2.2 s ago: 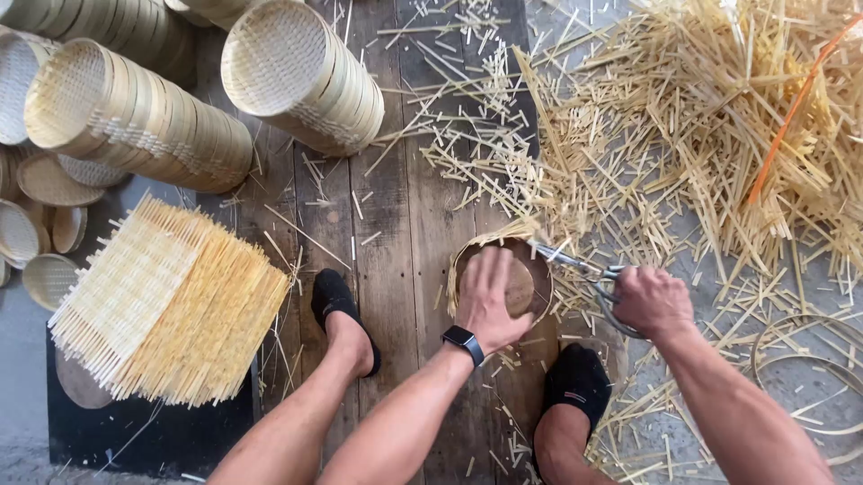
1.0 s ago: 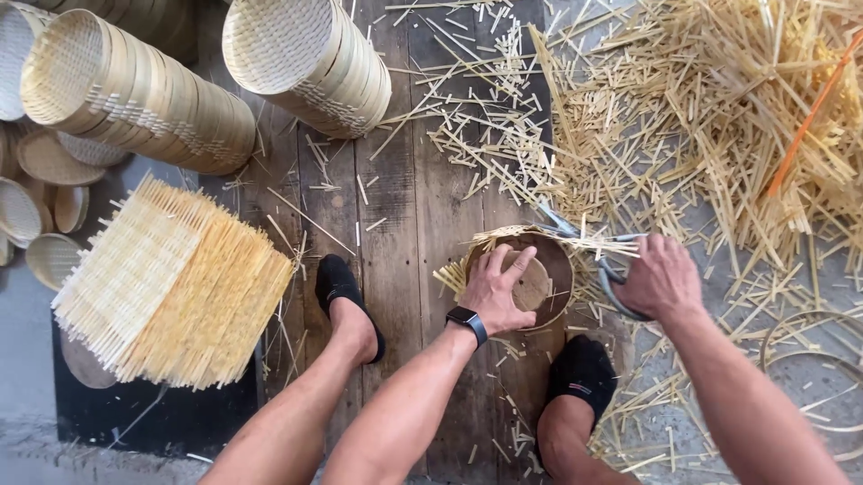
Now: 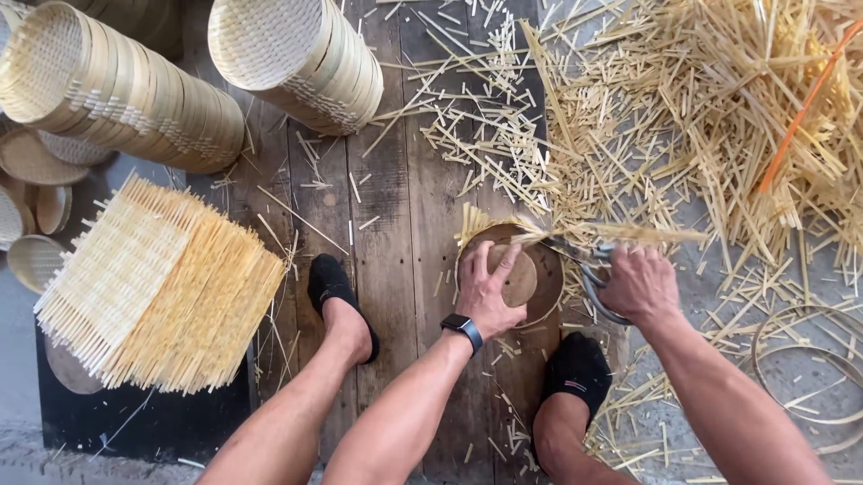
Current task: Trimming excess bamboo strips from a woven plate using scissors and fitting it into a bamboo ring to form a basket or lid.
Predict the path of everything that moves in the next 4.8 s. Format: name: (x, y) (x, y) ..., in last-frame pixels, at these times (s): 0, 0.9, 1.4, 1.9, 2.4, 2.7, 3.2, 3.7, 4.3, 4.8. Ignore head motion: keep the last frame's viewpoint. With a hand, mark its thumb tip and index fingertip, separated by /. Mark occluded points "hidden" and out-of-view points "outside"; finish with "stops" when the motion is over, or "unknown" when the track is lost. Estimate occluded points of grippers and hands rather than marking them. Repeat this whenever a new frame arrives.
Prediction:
large metal scissors: (587, 260) (584, 257) (585, 268) (586, 258) (603, 264) (604, 262) (662, 265) stops
round wooden mold: (511, 276) (513, 276) (510, 276) (518, 281) (514, 290) (513, 291) (517, 304) (517, 299) (515, 290) (515, 297)
round woven bamboo basket: (510, 275) (514, 278) (511, 278) (517, 282) (512, 290) (513, 291) (517, 302) (516, 297) (516, 291) (517, 300)
left hand: (523, 307)/(514, 240) (536, 304)/(519, 239) (529, 309)/(523, 242) (521, 319)/(539, 257) (512, 323)/(539, 265) (506, 335)/(545, 283) (518, 245)/(512, 243) (527, 249)/(521, 246) (477, 273)/(471, 267) (493, 333)/(497, 325)
right hand: (608, 270)/(625, 244) (591, 275)/(629, 260) (592, 288)/(629, 270) (603, 278)/(634, 264) (620, 287)/(651, 271) (622, 282)/(642, 281) (565, 289)/(568, 277) (560, 282)/(565, 275) (558, 303)/(558, 303) (550, 322)/(545, 325)

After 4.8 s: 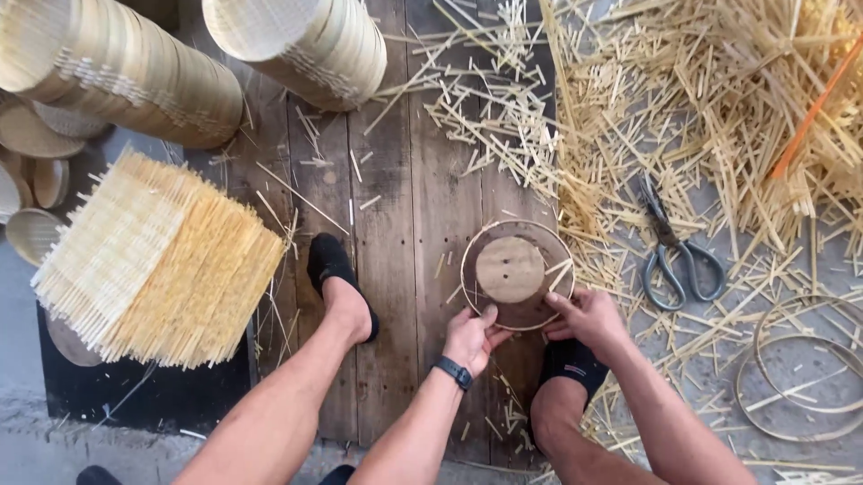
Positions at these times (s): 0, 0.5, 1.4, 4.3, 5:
round wooden mold: (515, 272) (511, 276) (529, 242) (670, 260) (505, 239)
round woven bamboo basket: (518, 275) (507, 278) (517, 206) outside outside
left hand: (493, 308)/(497, 300) (468, 293)/(469, 281) (482, 210)/(496, 203) (236, 51)/(245, 31) (384, 223)/(378, 210)
right hand: (549, 297)/(545, 300) (547, 297)/(557, 304) (523, 259)/(567, 228) (664, 273)/(686, 255) (539, 266)/(533, 264)

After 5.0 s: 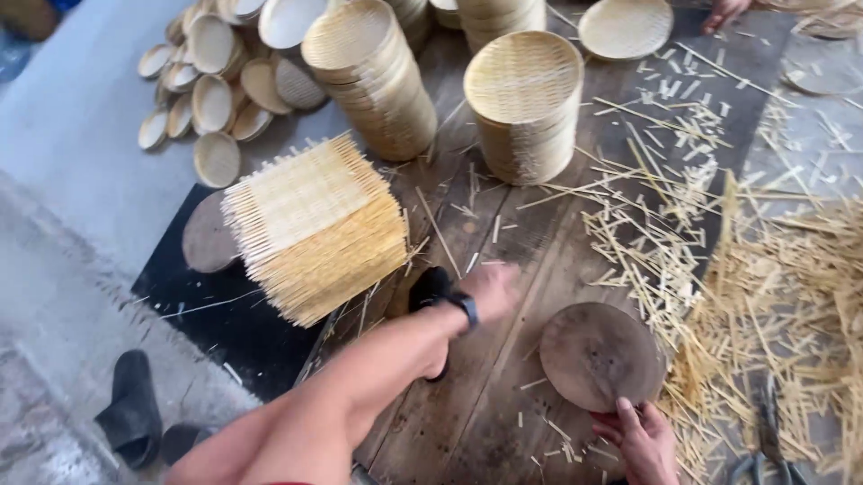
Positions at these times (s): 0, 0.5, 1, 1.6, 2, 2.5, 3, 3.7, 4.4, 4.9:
square woven bamboo mat: (297, 197) (307, 191) (458, 175) (598, 360) (589, 359) (602, 353) (595, 339) (613, 357) stops
thin bamboo ring: outside outside outside outside outside outside outside (775, 467) (624, 449) (642, 400)
left hand: (516, 289)/(514, 277) (315, 232)/(308, 210) (390, 209)/(396, 205) (540, 330)/(520, 294) (531, 333)/(525, 323) (558, 383)/(602, 363) (569, 385)/(609, 350) (730, 397)/(720, 397) (649, 353)/(637, 409) (613, 332)/(600, 354)
right hand: (624, 397)/(615, 393) (623, 405)/(616, 409) (677, 414)/(657, 409) (644, 386)/(649, 376) (641, 387)/(646, 380) (649, 381)/(654, 378) outside (790, 418)/(809, 414) (652, 409)/(665, 387) (775, 377)/(754, 385)

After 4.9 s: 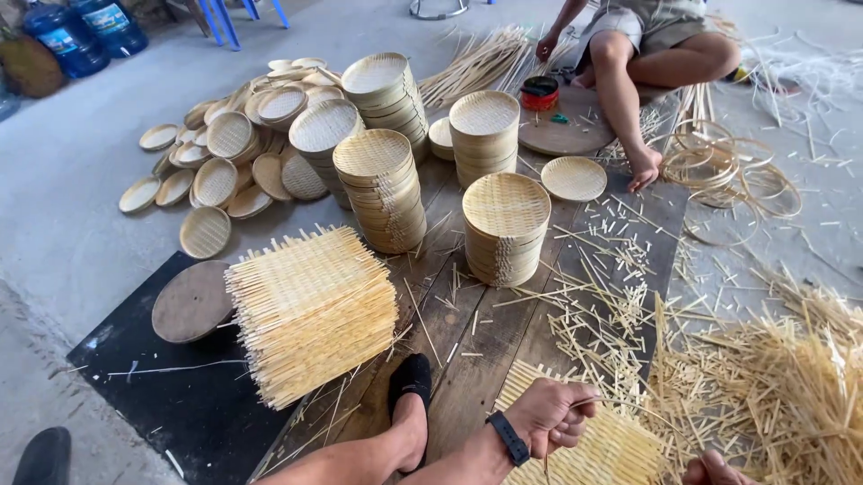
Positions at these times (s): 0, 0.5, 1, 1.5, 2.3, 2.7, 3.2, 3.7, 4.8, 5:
square woven bamboo mat: (583, 434) (583, 434) (583, 434) (583, 434) (583, 434) (583, 434) (583, 434) (582, 408) (573, 400) (568, 411)
thin bamboo ring: (620, 451) (607, 400) (587, 408) (585, 420) (581, 424) (587, 414) (585, 408) (589, 388) (581, 378) (575, 392)
left hand: (593, 389)/(585, 409) (550, 368)/(551, 369) (531, 402)/(529, 396) (525, 413)/(524, 399) (531, 407)/(528, 402) (532, 404)/(526, 399) (579, 385)/(582, 384) (573, 378)/(582, 381) (535, 373)/(529, 379) (531, 380)/(529, 389)
right hand: (705, 444)/(690, 455) (672, 439)/(681, 446) (634, 454)/(635, 450) (624, 452)/(630, 455) (628, 446)/(636, 455) (629, 444)/(636, 449) (550, 475)/outside (589, 398)/(597, 387) (545, 354)/(560, 365) (543, 364)/(560, 375)

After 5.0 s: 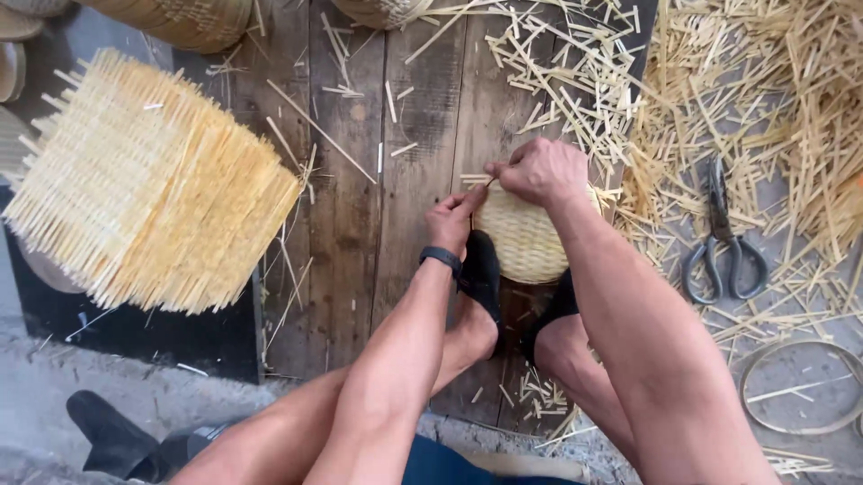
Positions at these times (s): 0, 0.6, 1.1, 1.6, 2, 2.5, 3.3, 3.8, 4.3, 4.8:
large metal scissors: (721, 232) (721, 232) (721, 232) (695, 251) (703, 275) (646, 293) (626, 251) (632, 244) (645, 236) (651, 240)
round wooden mold: hidden hidden hidden (563, 224) (597, 215) (558, 226) (564, 231) (576, 233) (576, 236) (587, 239)
square woven bamboo mat: (526, 232) (523, 251) (568, 232) (570, 221) (594, 208) (558, 222) (564, 229) (576, 232) (574, 231) (584, 234)
thin bamboo ring: (526, 232) (523, 251) (568, 232) (567, 225) (594, 213) (558, 226) (564, 234) (575, 236) (575, 236) (585, 238)
left hand: (480, 190)/(481, 197) (472, 225)/(472, 234) (571, 239)/(559, 189) (540, 269)/(574, 229) (612, 265)/(626, 193) (582, 266)/(562, 201) (611, 259)/(553, 200) (599, 276)/(576, 202) (582, 290)/(597, 207) (603, 271)/(591, 201)
right hand: (485, 178)/(513, 177) (472, 205)/(521, 205) (837, 350)/(852, 341) (687, 296)/(725, 277) (691, 316)/(700, 303) (631, 284)/(631, 302) (627, 277)/(671, 271) (650, 257)/(684, 249) (660, 258)/(688, 246) (677, 257)/(698, 255)

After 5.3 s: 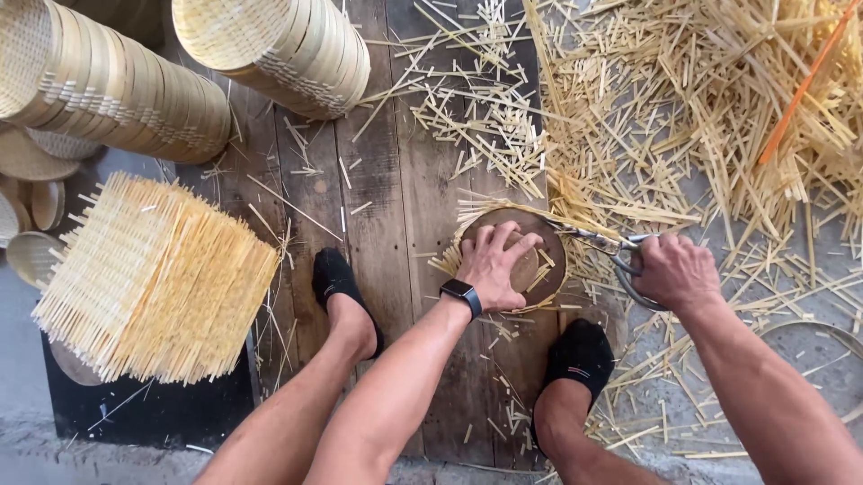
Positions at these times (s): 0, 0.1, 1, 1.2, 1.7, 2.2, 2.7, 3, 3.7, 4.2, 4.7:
large metal scissors: (610, 244) (605, 243) (610, 247) (589, 239) (586, 236) (591, 240) (580, 241) (616, 236) (659, 311) (696, 198) (669, 221)
left hand: (515, 301)/(535, 240) (514, 304)/(538, 243) (521, 298)/(550, 256) (517, 303)/(556, 271) (546, 276)/(492, 224) (550, 284)/(525, 224) (526, 304)/(540, 240) (537, 296)/(532, 230) (536, 277)/(474, 225) (480, 225)/(460, 199) (533, 231)/(528, 222)
right hand: (631, 256)/(652, 252) (619, 259)/(649, 248) (631, 255)/(654, 251) (609, 254)/(633, 237) (601, 257)/(637, 234) (612, 254)/(642, 233) (609, 262)/(639, 237) (624, 255)/(652, 251) (654, 338)/(683, 341) (667, 225)/(712, 237) (553, 266)/(554, 267)

